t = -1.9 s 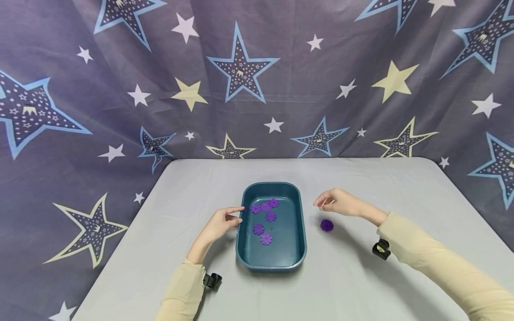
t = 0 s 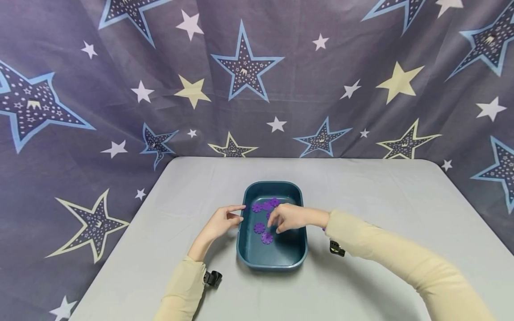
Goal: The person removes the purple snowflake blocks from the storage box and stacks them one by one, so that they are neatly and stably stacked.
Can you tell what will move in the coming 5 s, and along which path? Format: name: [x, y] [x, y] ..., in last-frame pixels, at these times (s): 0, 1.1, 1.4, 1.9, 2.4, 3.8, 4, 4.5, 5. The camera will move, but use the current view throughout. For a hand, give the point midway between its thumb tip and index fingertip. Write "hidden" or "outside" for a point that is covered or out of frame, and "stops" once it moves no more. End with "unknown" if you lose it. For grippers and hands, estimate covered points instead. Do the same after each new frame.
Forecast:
purple snowflake block: [267, 237] [267, 237] [267, 237] [266, 238] [267, 238] [277, 225] [280, 222] [289, 218] [301, 214]
right hand: [268, 229] [262, 237] [262, 237] [261, 239] [263, 240] [271, 219] [273, 217] [282, 211] [296, 208]

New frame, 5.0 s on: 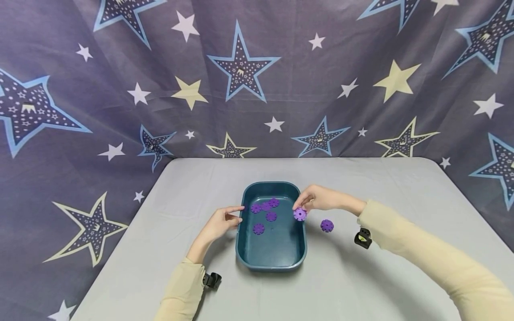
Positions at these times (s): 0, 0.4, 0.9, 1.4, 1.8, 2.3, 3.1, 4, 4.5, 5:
purple snowflake block: [300, 214] [312, 212] [320, 217] [327, 222] stops
right hand: [294, 208] [306, 206] [316, 210] [323, 216] [324, 218] [324, 218] [323, 218] [324, 216] [318, 207] [307, 198]

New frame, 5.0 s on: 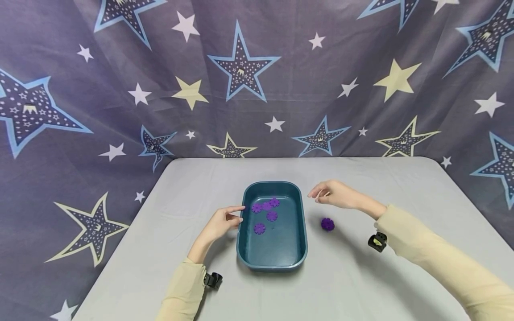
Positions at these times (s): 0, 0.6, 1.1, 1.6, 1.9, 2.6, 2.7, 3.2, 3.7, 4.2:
right hand: [307, 198] [286, 201] [277, 206] [270, 210] [268, 211] [267, 216] stops

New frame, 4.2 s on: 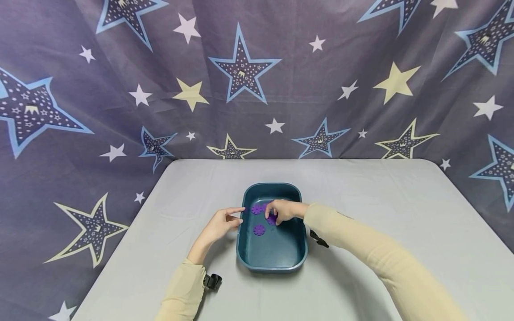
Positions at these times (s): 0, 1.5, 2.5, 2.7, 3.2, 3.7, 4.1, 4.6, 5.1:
purple snowflake block: [272, 219] [274, 221] [282, 215] [286, 212] [296, 210] [307, 210] [314, 213] [321, 217] [325, 220]
right hand: [267, 221] [269, 218] [277, 209] [281, 207] [291, 204] [303, 205] [310, 209] [316, 213] [322, 214]

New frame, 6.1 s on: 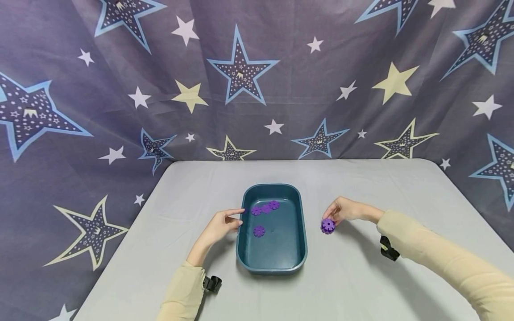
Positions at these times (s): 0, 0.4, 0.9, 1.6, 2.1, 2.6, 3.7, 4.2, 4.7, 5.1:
right hand: [323, 219] [323, 220] [323, 220] [319, 205] [309, 200] [293, 199] [265, 215] [258, 224] [255, 229] [253, 230]

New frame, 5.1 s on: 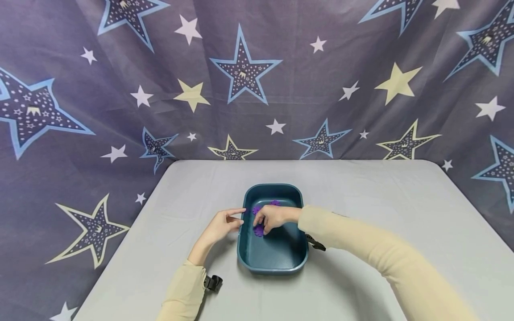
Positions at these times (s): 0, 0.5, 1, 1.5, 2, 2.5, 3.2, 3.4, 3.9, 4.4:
purple snowflake block: [259, 231] [259, 231] [260, 232] [261, 232] [262, 230] [266, 229] [272, 224] [275, 222] [282, 219] [291, 217]
right hand: [254, 229] [254, 231] [255, 232] [256, 233] [258, 229] [262, 224] [266, 219] [269, 217] [275, 213] [285, 210]

